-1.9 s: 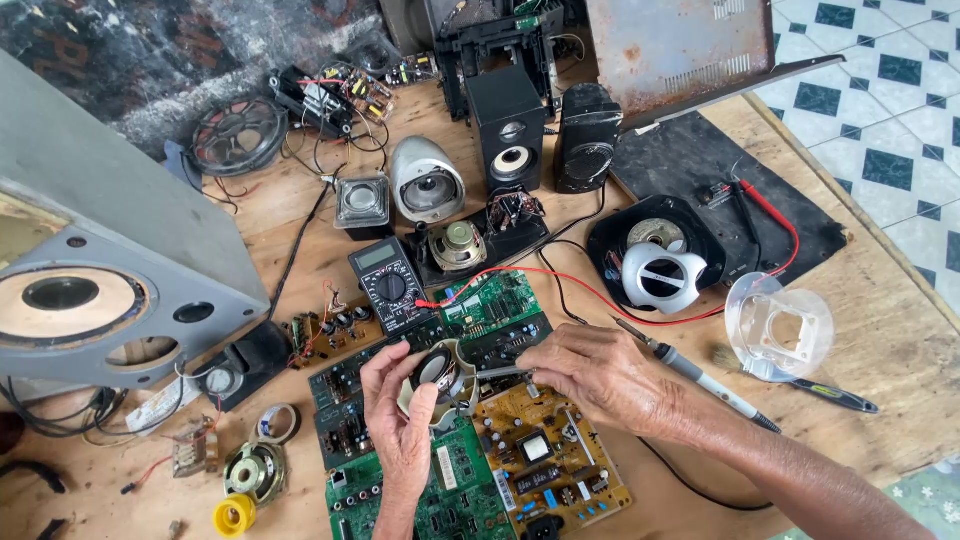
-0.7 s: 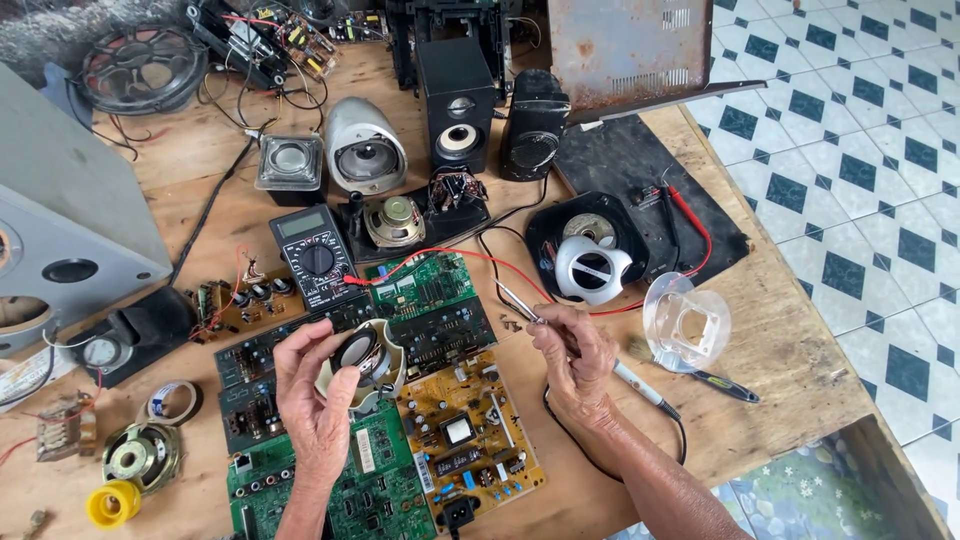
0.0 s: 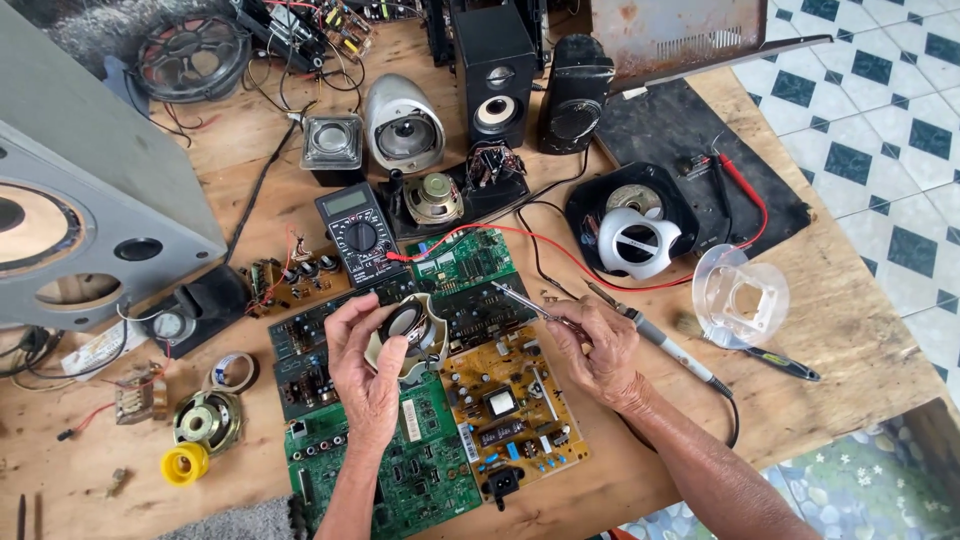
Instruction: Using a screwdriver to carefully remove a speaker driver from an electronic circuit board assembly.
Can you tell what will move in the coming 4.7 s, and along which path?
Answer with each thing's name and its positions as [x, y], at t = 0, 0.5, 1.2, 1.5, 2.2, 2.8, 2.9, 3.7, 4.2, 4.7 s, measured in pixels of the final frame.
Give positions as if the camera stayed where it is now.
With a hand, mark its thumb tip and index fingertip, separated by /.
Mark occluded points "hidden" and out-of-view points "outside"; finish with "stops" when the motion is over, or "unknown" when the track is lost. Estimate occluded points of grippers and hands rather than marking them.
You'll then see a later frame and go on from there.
screwdriver with dark brown handle: [538, 310] [527, 314] [522, 318] [525, 319] [522, 312] [515, 328] [512, 328] [504, 337] [468, 336] [468, 329]
right hand: [548, 318]/[553, 310] [538, 328]/[536, 311] [537, 329]/[531, 316] [535, 331]/[530, 319] [534, 326]/[537, 312] [527, 339]/[529, 326] [525, 339]/[525, 327] [522, 347]/[516, 334] [490, 345]/[478, 329] [488, 335]/[480, 320]

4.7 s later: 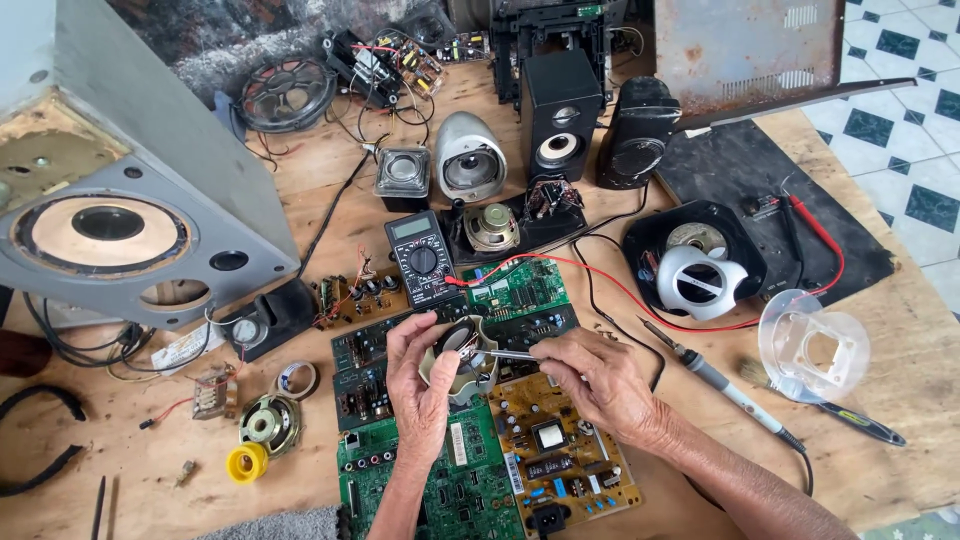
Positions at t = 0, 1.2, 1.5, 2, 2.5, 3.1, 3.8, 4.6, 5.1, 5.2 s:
small speaker driver with beige plastic frame: [462, 354] [465, 353] [461, 358] [445, 352] [466, 373] [471, 348] [468, 351] [486, 298] [466, 335] [465, 336]
screwdriver with dark brown handle: [525, 357] [532, 340] [496, 329] [500, 323] [512, 348] [517, 327] [512, 329] [526, 271] [509, 315] [506, 318]
left hand: [450, 354]/[448, 329] [451, 360]/[448, 329] [449, 355]/[448, 329] [434, 370]/[438, 316] [464, 389]/[468, 347] [474, 351]/[476, 315] [475, 360]/[468, 320] [497, 312]/[488, 270] [468, 343]/[464, 306] [466, 344]/[461, 309]
right hand: [545, 364]/[537, 349] [527, 356]/[518, 328] [497, 349]/[489, 345] [500, 353]/[498, 350] [508, 378]/[510, 373] [504, 347]/[509, 344] [506, 347]/[509, 350] [531, 294]/[528, 300] [518, 338]/[521, 342] [515, 340]/[518, 342]

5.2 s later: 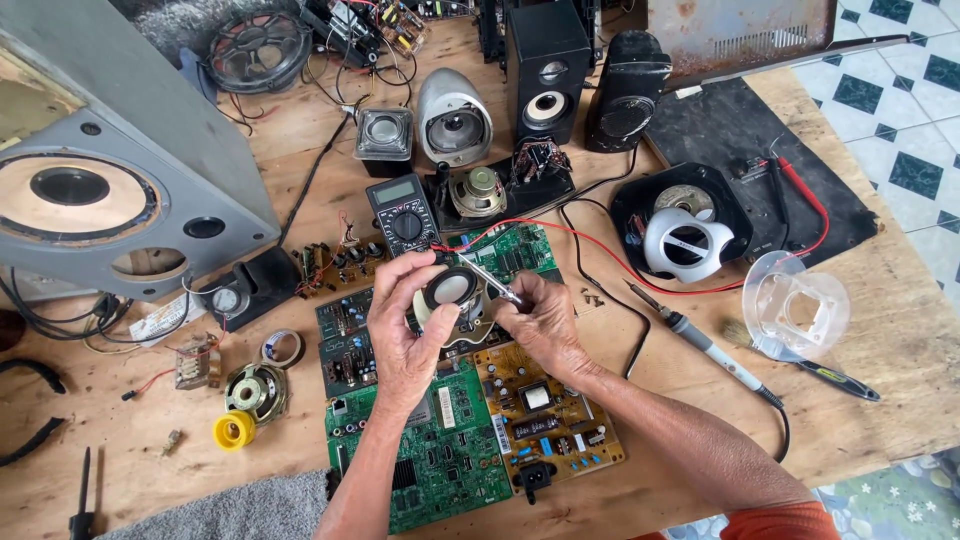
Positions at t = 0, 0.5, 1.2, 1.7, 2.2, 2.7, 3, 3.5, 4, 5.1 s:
small speaker driver with beige plastic frame: [451, 300] [443, 316] stops
screwdriver with dark brown handle: [494, 283] [477, 300] [519, 324] [534, 333] [518, 337] [512, 339] [526, 333] [526, 343] stops
left hand: [452, 305]/[446, 270] [424, 321]/[425, 297] [433, 323]/[435, 303] stops
right hand: [502, 305]/[506, 308] [487, 317]/[490, 318] [534, 331]/[535, 325] [550, 333]/[553, 339] [525, 341]/[527, 332] [515, 344]/[517, 336] [533, 337]/[537, 331] [531, 342]/[532, 341] [526, 342]/[531, 335] [522, 347]/[523, 340]

